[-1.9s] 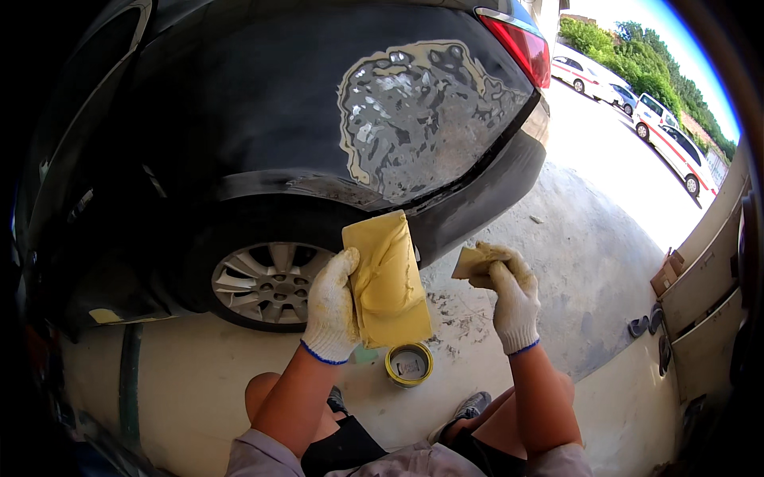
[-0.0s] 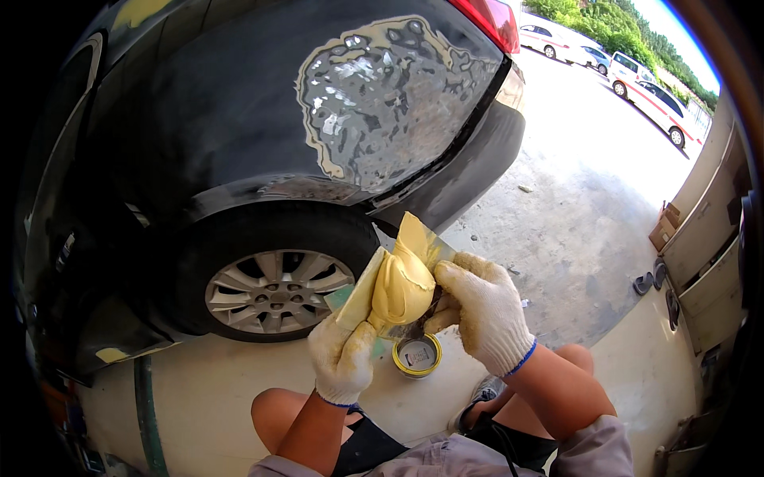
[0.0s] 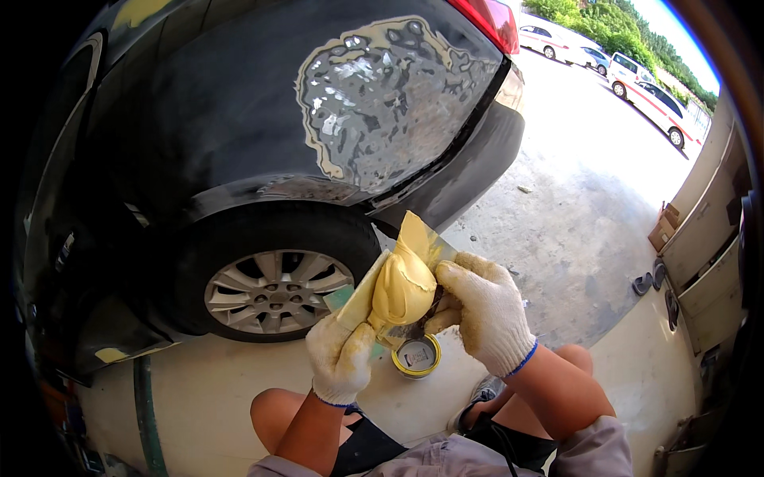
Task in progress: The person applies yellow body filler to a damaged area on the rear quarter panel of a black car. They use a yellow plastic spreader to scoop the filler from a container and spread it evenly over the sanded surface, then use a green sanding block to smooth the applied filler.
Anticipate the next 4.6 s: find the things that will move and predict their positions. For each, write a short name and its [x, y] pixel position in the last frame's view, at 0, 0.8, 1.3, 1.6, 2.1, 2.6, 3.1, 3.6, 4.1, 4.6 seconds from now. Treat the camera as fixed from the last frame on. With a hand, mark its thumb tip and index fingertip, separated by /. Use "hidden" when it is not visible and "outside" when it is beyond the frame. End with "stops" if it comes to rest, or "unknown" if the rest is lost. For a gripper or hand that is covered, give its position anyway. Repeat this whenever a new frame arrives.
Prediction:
large rectangular filler mixing plate: [368, 292] [369, 306] [371, 295] [374, 276] [356, 267] [331, 259] [239, 259] [256, 267] [239, 274] [250, 245]
small filler-coated spreader: [423, 253] [393, 306] [400, 278] [443, 242] [435, 283] [405, 276] [358, 203] [314, 64] [312, 158] [355, 227]
left hand: [361, 325]/[369, 288] [348, 290]/[378, 270] [337, 277]/[370, 255] [332, 260]/[362, 240] [315, 250]/[338, 235] [298, 262]/[305, 245] [204, 277]/[211, 258] [219, 279]/[224, 259] [198, 285]/[207, 262] [221, 268]/[220, 250]
right hand: [443, 265]/[426, 274] [411, 324]/[403, 306] [420, 303]/[408, 281] [464, 239]/[454, 231] [449, 264]/[434, 269] [424, 311]/[403, 279] [378, 227]/[361, 196] [317, 92]/[312, 60] [303, 193]/[296, 158] [364, 264]/[345, 234]

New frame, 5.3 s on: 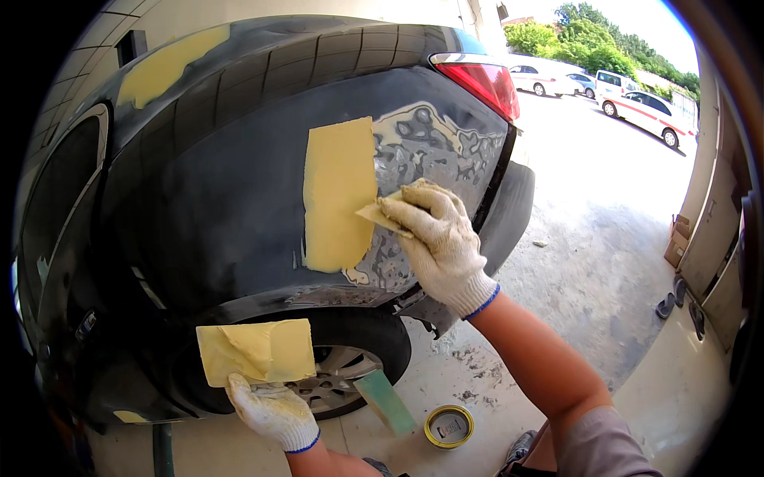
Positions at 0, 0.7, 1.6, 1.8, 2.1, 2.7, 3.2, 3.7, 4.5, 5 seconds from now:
large rectangular filler mixing plate: [257, 352] [281, 367] [303, 340] [328, 338] [274, 353] [299, 366] [294, 371] [351, 369] [349, 354] [387, 354]
small filler-coated spreader: [384, 213] [371, 233] [368, 351] [373, 360] [413, 254] [420, 169] [370, 276] [359, 390] [418, 379] [430, 349]
left hand: [229, 380]/[231, 356] [240, 382]/[247, 359] [282, 365]/[282, 346] [309, 363]/[315, 350] [246, 378]/[243, 356] [259, 380]/[260, 358] [247, 383]/[257, 362] [339, 371]/[359, 353] [324, 377]/[329, 368] [375, 381]/[383, 374]
right hand: [402, 238]/[386, 209] [359, 263]/[362, 231] [385, 387]/[358, 370] [388, 395]/[360, 380] [429, 275]/[416, 251] [419, 193]/[424, 165] [357, 306]/[360, 277] [385, 418]/[359, 394] [445, 380]/[428, 369] [435, 363]/[423, 354]

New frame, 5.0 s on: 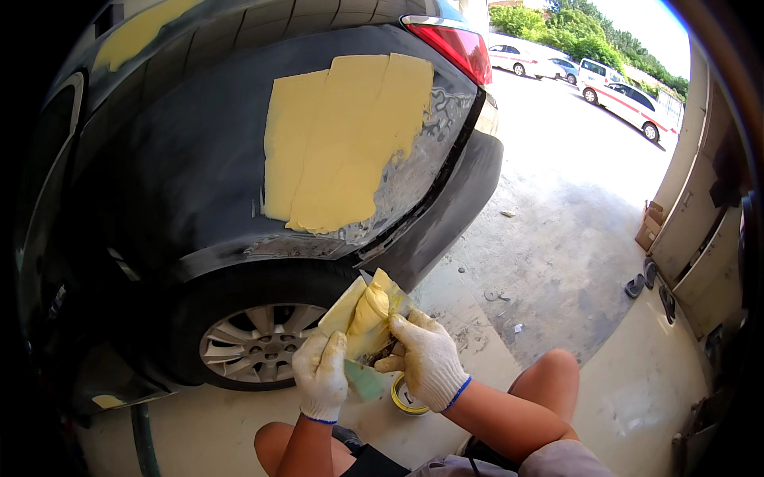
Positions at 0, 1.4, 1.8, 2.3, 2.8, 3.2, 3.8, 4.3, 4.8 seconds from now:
large rectangular filler mixing plate: [346, 310] [376, 294] [371, 293] hidden hidden hidden [372, 344] [401, 364] [368, 349]
small filler-coated spreader: [389, 304] [407, 120] [426, 85] [387, 165] [360, 251] [451, 268] [494, 315] [436, 381] [436, 345]
left hand: [334, 338]/[343, 331] [369, 300]/[362, 292] [368, 296]/[360, 284] [364, 299]/[362, 272] [372, 297]/[369, 265] [364, 292]/[359, 268] [349, 331]/[358, 328] [385, 349]/[412, 341] [336, 337]/[357, 323]
right hand: [394, 318]/[383, 310] [411, 150]/[408, 120] [445, 111]/[439, 86] [395, 195]/[389, 165] [365, 277]/[354, 254] [457, 286]/[455, 266] [498, 325]/[498, 309] [443, 392]/[441, 377] [451, 356]/[445, 338]

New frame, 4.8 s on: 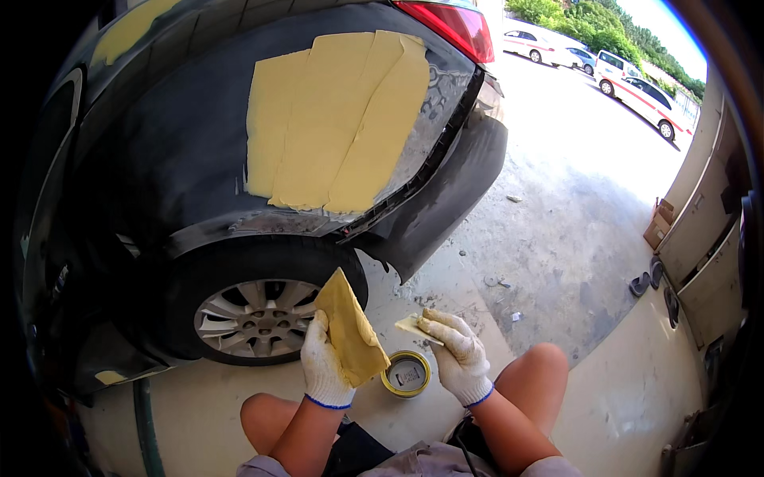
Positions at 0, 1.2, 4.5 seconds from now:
small filler-coated spreader: [419, 328] [403, 326] hidden
left hand: [319, 313]/[341, 301] [354, 352]/[357, 327] [296, 304]/[305, 303]
right hand: [435, 341]/[428, 322] [408, 329]/[402, 310] [331, 316]/[318, 309]

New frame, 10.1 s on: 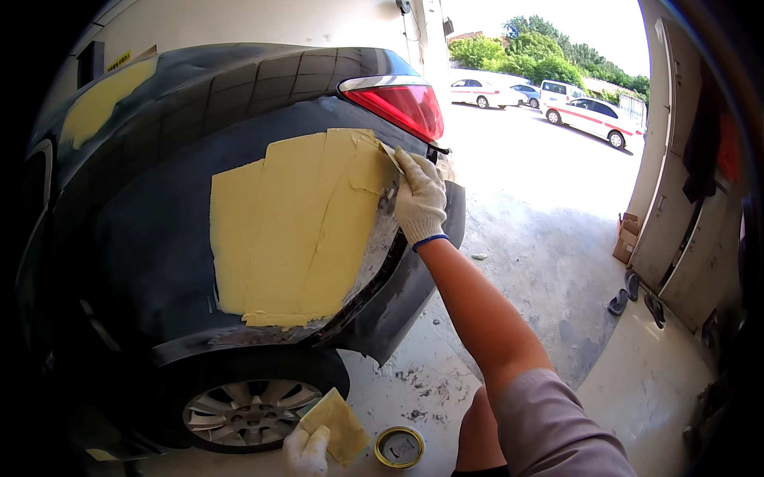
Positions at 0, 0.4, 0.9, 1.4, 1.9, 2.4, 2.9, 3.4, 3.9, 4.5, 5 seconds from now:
large rectangular filler mixing plate: [335, 426] [335, 427] [330, 431] [269, 437] [238, 451] [304, 449] [380, 433] [406, 443] [409, 453] stops
small filler-coated spreader: [392, 156] [376, 166] [308, 158] [247, 296] [247, 387] [317, 436] [407, 430] [419, 429] [420, 433] hidden hidden
long green smoothing board: [309, 423] [309, 423] [309, 423] [309, 423] [309, 423] [309, 423] [309, 423] [309, 423] [328, 423] [403, 423] [452, 444]
left hand: [321, 430]/[327, 418] [322, 432]/[326, 416] [322, 434]/[328, 415] [241, 440]/[244, 414] [218, 442]/[223, 419] [284, 426]/[302, 412] [366, 420]/[372, 418] [383, 439]/[385, 444] [320, 422]/[319, 419] [386, 447]/[354, 414] outside/[365, 454]
right hand: [403, 180]/[398, 159] [390, 190]/[383, 163] [340, 172]/[328, 148] [267, 318]/[244, 289] [261, 403]/[238, 384] [337, 451]/[318, 441] [411, 417]/[406, 422] [423, 420]/[429, 419] [419, 411]/[427, 401] [404, 392]/[398, 389] [439, 387]/[427, 382]

